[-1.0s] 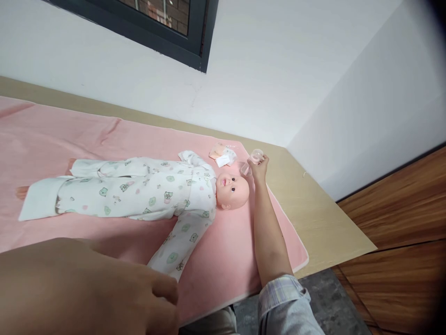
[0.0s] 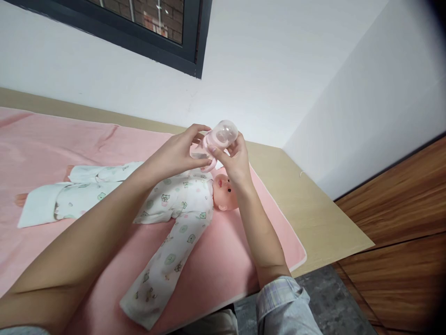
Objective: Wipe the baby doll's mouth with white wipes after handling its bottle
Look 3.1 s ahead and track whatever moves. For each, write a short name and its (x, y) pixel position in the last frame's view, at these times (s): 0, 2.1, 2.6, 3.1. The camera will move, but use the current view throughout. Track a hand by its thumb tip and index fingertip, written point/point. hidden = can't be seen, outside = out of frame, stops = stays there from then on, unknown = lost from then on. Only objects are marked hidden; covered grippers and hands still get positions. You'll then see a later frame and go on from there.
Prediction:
pink baby bottle with handles: (211, 148) (134, 146) (131, 145) (128, 144)
left hand: (212, 161)/(213, 132) (140, 153)/(116, 134) unknown
right hand: (212, 147)/(223, 130) (242, 170)/(252, 168) (242, 169)/(252, 168) (248, 166)/(254, 164)

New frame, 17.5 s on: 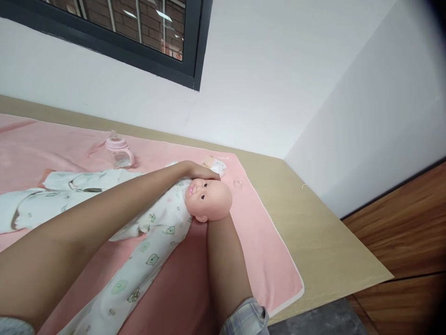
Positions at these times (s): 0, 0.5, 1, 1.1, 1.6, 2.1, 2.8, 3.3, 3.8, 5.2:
white wipe: (217, 169) (217, 169) (217, 169) (217, 169) (213, 165) (192, 167) (192, 192) (192, 191) (193, 188) (198, 188)
right hand: (200, 208)/(211, 203) (220, 169)/(216, 172) (222, 172)/(218, 176) (221, 172)/(217, 175) (228, 166)/(220, 167) (216, 167)/(205, 172) (221, 174)/(214, 174) (217, 176)/(212, 175) stops

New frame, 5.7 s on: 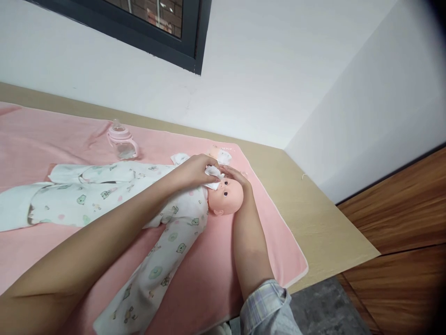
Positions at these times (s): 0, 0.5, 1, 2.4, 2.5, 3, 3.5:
left hand: (219, 180)/(219, 178) (217, 176)/(214, 176) (212, 186)/(216, 186) (203, 179)/(214, 181) (205, 178)/(214, 181) (209, 183)/(219, 185) (212, 181)/(219, 183)

